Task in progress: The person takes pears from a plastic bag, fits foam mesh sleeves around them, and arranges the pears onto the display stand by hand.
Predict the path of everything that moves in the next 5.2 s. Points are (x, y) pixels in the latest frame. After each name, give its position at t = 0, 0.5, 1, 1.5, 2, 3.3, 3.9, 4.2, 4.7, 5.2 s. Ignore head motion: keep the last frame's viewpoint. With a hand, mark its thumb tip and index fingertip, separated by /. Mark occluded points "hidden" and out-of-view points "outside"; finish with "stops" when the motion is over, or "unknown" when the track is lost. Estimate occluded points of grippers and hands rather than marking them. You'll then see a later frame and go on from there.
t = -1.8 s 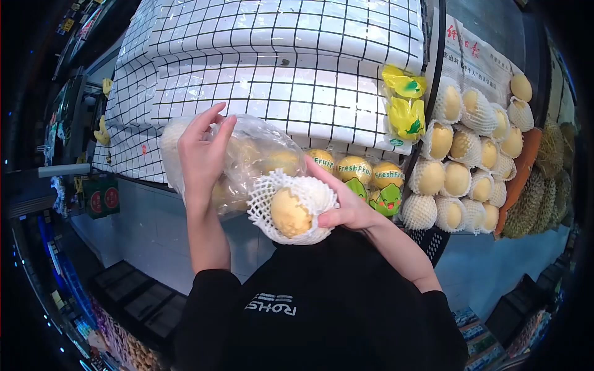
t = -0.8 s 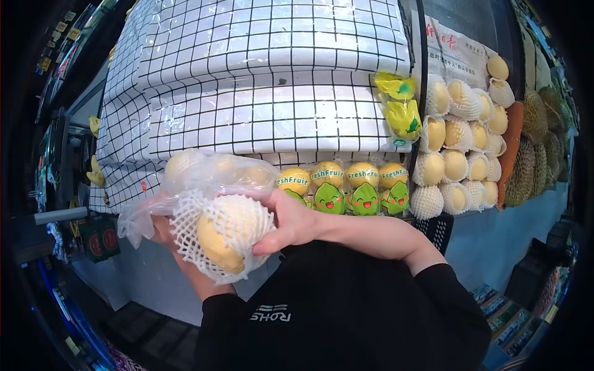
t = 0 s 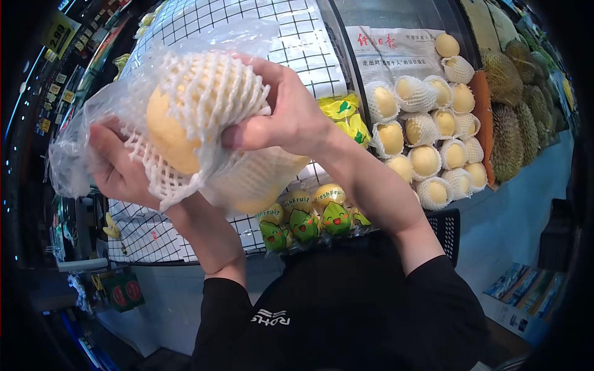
clear plastic bag of pears: (237, 167) (294, 141) (280, 141) (279, 136) (279, 132) (280, 118) stops
yellow pear in white foam mesh: (200, 116) (298, 70) (302, 86) (315, 97) (325, 100) (350, 194) (361, 198) (375, 203) (399, 191) (435, 145)
left hand: (88, 134)/(114, 118) (197, 56)/(220, 56) (234, 76)/(241, 74) (270, 114)/(243, 86) (285, 136)/(277, 114) (305, 181)/(336, 168) (319, 184)/(351, 179) (333, 194)/(347, 185) (390, 211)/(372, 171) (427, 173)/(393, 135)
right hand: (225, 143)/(198, 72) (313, 92)/(295, 46) (318, 103)/(308, 64) (324, 107)/(318, 84) (332, 114)/(331, 85) (345, 226)/(360, 182) (351, 233)/(384, 156) (384, 204)/(382, 168) (389, 207)/(411, 166) (431, 177)/(421, 133)

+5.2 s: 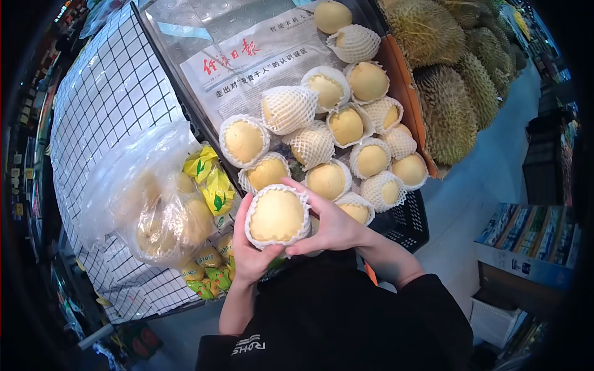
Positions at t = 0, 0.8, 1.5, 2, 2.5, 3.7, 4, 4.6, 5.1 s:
yellow pear in white foam mesh: (278, 217) (299, 179) (308, 43) (308, 46) (311, 48) stops
yellow-green wrapped fruit pack: (210, 180) (210, 180) (210, 180) (210, 180) (210, 180) (210, 180) (206, 175) (167, 121) (157, 109)
left hand: (282, 245)/(247, 194) (286, 184)/(267, 156) (308, 42)/(282, 39) (316, 46)/(282, 40) (320, 52)/(282, 42) (219, 253)/(203, 233) (195, 247)/(180, 224) stops
right hand: (289, 250)/(287, 175) (311, 172)/(293, 161) (322, 62)/(303, 19) (323, 59)/(303, 20) (331, 62)/(304, 26) (227, 221)/(201, 201) (223, 203)/(196, 185) (185, 152)/(167, 142) (166, 161)/(152, 127)

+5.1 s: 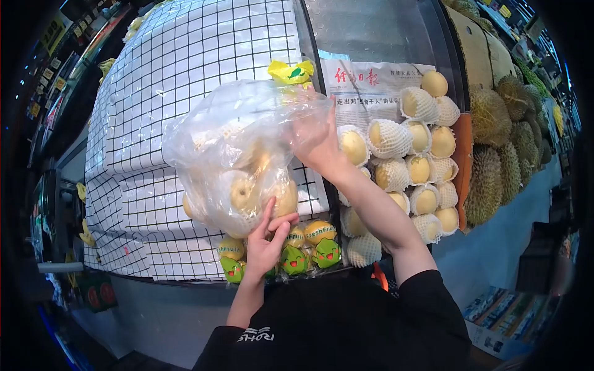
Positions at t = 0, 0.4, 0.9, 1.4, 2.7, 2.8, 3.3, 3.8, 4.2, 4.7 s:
clear plastic bag of pears: (239, 158) (239, 160) (226, 165) (223, 141) (228, 188) (228, 187) (227, 185) (221, 159) stops
yellow pear in white foam mesh: hidden hidden hidden (211, 158) (192, 157) (192, 156) (183, 137) (198, 160) (210, 217) (303, 249)
left hand: (286, 224)/(273, 198) (284, 239)/(281, 216) (251, 230)/(249, 229) (224, 191)/(233, 172) (195, 176)/(184, 143) (198, 173)/(185, 144) (191, 173)/(176, 136) (200, 206)/(166, 129) (177, 237)/(183, 185) (259, 253)/(271, 209)
right hand: (283, 132)/(292, 96) (300, 138)/(300, 108) (238, 119)/(227, 107) (204, 218)/(189, 198) (195, 177)/(193, 136) (194, 177)/(192, 135) (174, 146)/(184, 114) (217, 128)/(195, 132) (239, 183)/(226, 192) (328, 280)/(316, 199)

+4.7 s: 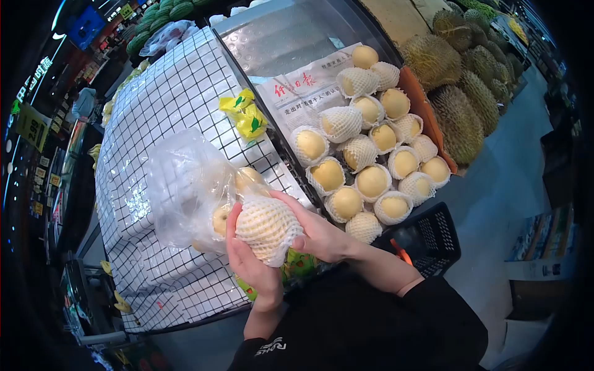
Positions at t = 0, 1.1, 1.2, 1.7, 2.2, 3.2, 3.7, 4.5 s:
yellow pear in white foam mesh: (266, 229) (315, 213) (314, 214) (319, 202) (320, 159) (323, 100) (326, 102) (329, 97)
left hand: (230, 239)/(236, 207) (280, 208)/(294, 191) (279, 208)/(296, 190) (303, 193)/(299, 179) (316, 146)/(307, 137) (327, 101)/(310, 92) (335, 118)/(312, 99) (339, 135)/(321, 101)
right hand: (287, 244)/(271, 190) (333, 238)/(329, 177) (330, 234)/(330, 177) (335, 214)/(329, 169) (337, 167)/(327, 126) (332, 106)/(312, 78) (335, 112)/(314, 77) (341, 114)/(328, 82)

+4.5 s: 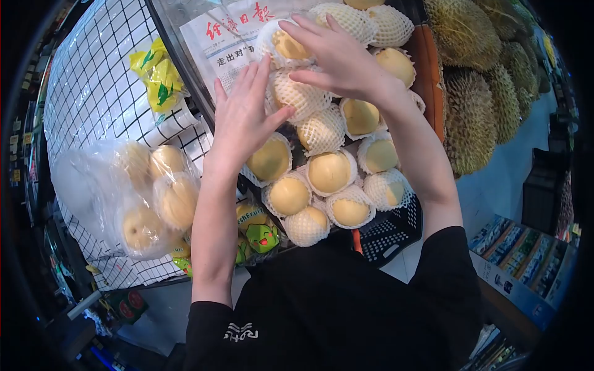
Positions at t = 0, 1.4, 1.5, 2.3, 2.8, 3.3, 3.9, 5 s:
clear plastic bag of pears: (130, 197) (130, 197) (130, 197) (121, 208) (124, 198) (131, 205) (132, 207) (128, 214)
yellow pear in white foam mesh: hidden hidden hidden hidden (105, 250) (105, 250) (117, 246) (165, 280)
left hand: (288, 109)/(265, 55) (231, 279)/(225, 269) (215, 280)/(209, 271) (163, 249)/(159, 252) (159, 248)/(149, 244) (162, 247)/(151, 241) (163, 243)/(152, 233) (166, 249)/(158, 245)
right hand: (296, 78)/(280, 25) (241, 284)/(239, 278) (233, 286)/(230, 280) (101, 221)/(97, 213) (130, 259)/(118, 246) (132, 258)/(108, 221) (142, 257)/(115, 208) (193, 239)/(152, 239)

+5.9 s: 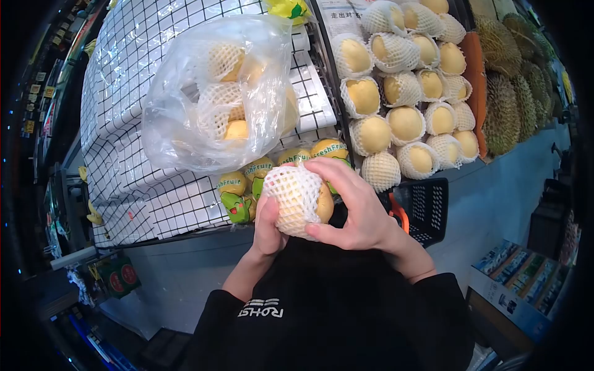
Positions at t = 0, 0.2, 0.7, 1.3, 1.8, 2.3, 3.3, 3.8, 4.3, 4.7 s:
yellow pear in white foam mesh: (298, 199) (309, 196) (342, 190) (356, 173) (354, 177) (349, 172) (360, 169) (357, 164) (362, 147) (368, 89)
left hand: (269, 198)/(291, 163) (273, 185)/(303, 168) (292, 166)/(332, 160) (301, 157)/(346, 147) (315, 161)/(346, 150) (307, 160)/(340, 144) (323, 155)/(349, 148) (331, 180)/(333, 146) (349, 170)/(333, 132) (351, 107)/(336, 86)
right hand: (307, 228)/(311, 166) (332, 201)/(333, 162) (363, 179)/(359, 162) (378, 154)/(371, 143) (373, 151)/(362, 143) (365, 215)/(354, 136) (367, 197)/(363, 119) (353, 202)/(361, 117) (372, 184)/(367, 107) (373, 129)/(373, 65)

